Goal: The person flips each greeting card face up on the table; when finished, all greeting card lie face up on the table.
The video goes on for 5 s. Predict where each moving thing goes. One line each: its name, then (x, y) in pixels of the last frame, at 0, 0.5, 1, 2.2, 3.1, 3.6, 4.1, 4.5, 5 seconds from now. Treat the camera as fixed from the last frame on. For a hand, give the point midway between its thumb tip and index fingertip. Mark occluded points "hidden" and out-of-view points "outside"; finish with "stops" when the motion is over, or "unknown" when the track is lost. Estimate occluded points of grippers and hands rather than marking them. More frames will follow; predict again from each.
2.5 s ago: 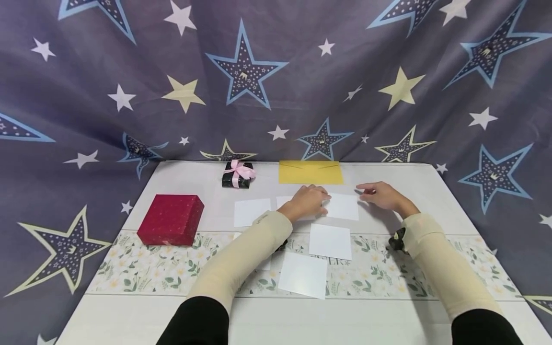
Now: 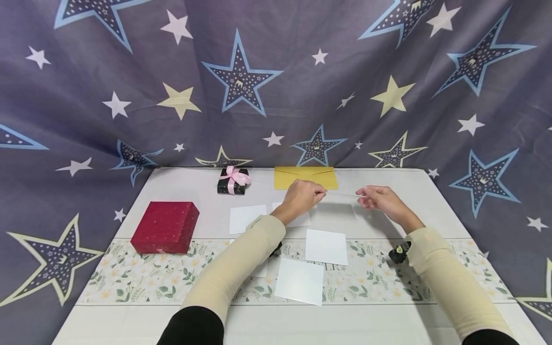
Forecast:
white greeting card with four red characters: (342, 195) (342, 197) (340, 201) (339, 207) stops
left hand: (319, 192) (320, 194) (320, 206) (320, 212) (310, 228) (306, 246) stops
right hand: (355, 190) (351, 196) (348, 197) (346, 204) (340, 218) (336, 232) stops

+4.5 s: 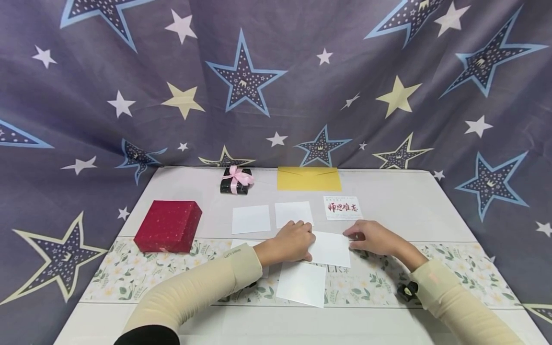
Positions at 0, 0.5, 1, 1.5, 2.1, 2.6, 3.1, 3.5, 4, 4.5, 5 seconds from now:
white greeting card with long red inscription: (329, 249) (330, 248) (331, 240) (332, 230) (335, 223) (338, 224) (349, 229) (352, 231) (352, 235) stops
left hand: (306, 250) (306, 247) (305, 235) (306, 226) (309, 223) (315, 223) (324, 237) (327, 238) (329, 240) (328, 241) (326, 244)
right hand: (340, 240) (339, 237) (344, 231) (345, 224) (344, 219) (346, 219) (354, 222) (356, 225) (356, 228) stops

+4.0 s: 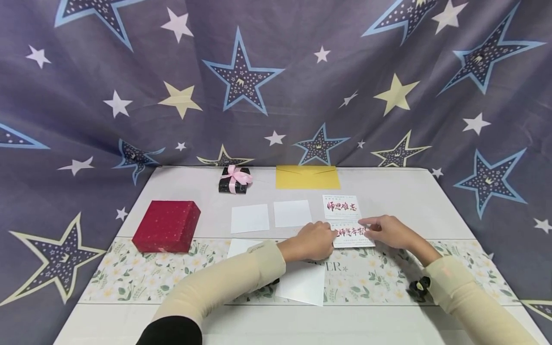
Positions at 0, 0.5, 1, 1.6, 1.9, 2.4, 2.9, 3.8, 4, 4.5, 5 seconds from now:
white greeting card with pink blossoms: (292, 214) (292, 214) (292, 214) (292, 214) (292, 214) (291, 216) (291, 214) (294, 213) (295, 211) (296, 205) (299, 197)
left hand: (328, 238) (327, 240) (325, 243) (298, 219) (281, 217) (271, 217) (269, 220) (270, 215) (269, 211) (272, 208) (276, 200)
right hand: (355, 227) (354, 229) (354, 229) (340, 214) (322, 209) (304, 204) (301, 208) (303, 203) (304, 201) (311, 204) (314, 192)

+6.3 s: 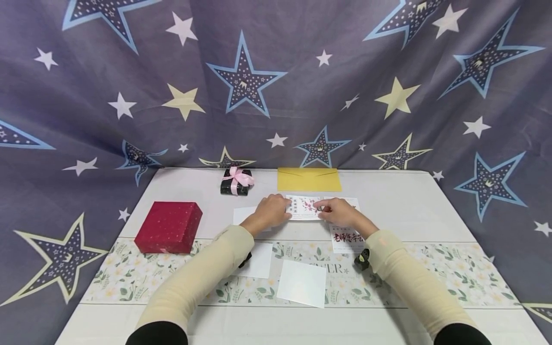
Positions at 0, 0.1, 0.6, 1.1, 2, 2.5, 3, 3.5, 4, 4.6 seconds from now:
left hand: (285, 208) (285, 209) (285, 210) (286, 210) (285, 233) (284, 273) (283, 280) stops
right hand: (310, 209) (309, 210) (309, 209) (309, 209) (320, 228) (321, 252) (321, 264) (319, 273) stops

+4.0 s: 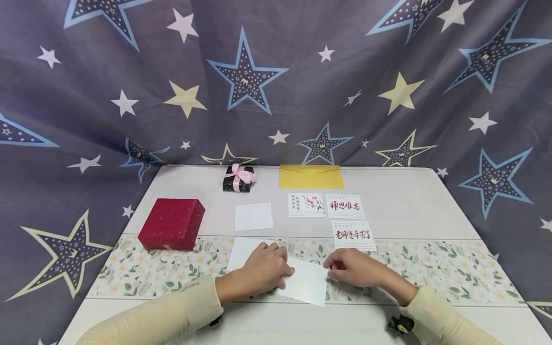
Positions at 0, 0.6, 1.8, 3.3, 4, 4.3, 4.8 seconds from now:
white greeting card with sunflowers: (303, 282) (301, 283) (303, 282) (310, 223) (311, 214) (310, 226) (308, 231)
left hand: (285, 278) (285, 280) (284, 280) (285, 229) (289, 215) (288, 229) (287, 236)
right hand: (320, 271) (319, 268) (321, 269) (325, 223) (322, 219) (320, 229) (316, 237)

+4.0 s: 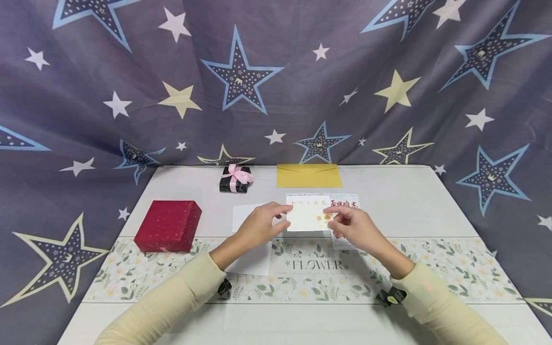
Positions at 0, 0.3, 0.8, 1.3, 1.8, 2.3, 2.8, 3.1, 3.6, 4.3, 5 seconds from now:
white greeting card with sunflowers: (308, 214) (307, 226) (305, 231) (306, 232) (306, 232) (305, 234) stops
left hand: (286, 215) (285, 230) (285, 236) (288, 236) (289, 239) (287, 238) (284, 239) (266, 223) (235, 221) stops
right hand: (319, 219) (317, 229) (314, 237) (316, 237) (317, 237) (315, 238) (315, 233) (311, 223) (289, 216) (266, 205) (261, 206)

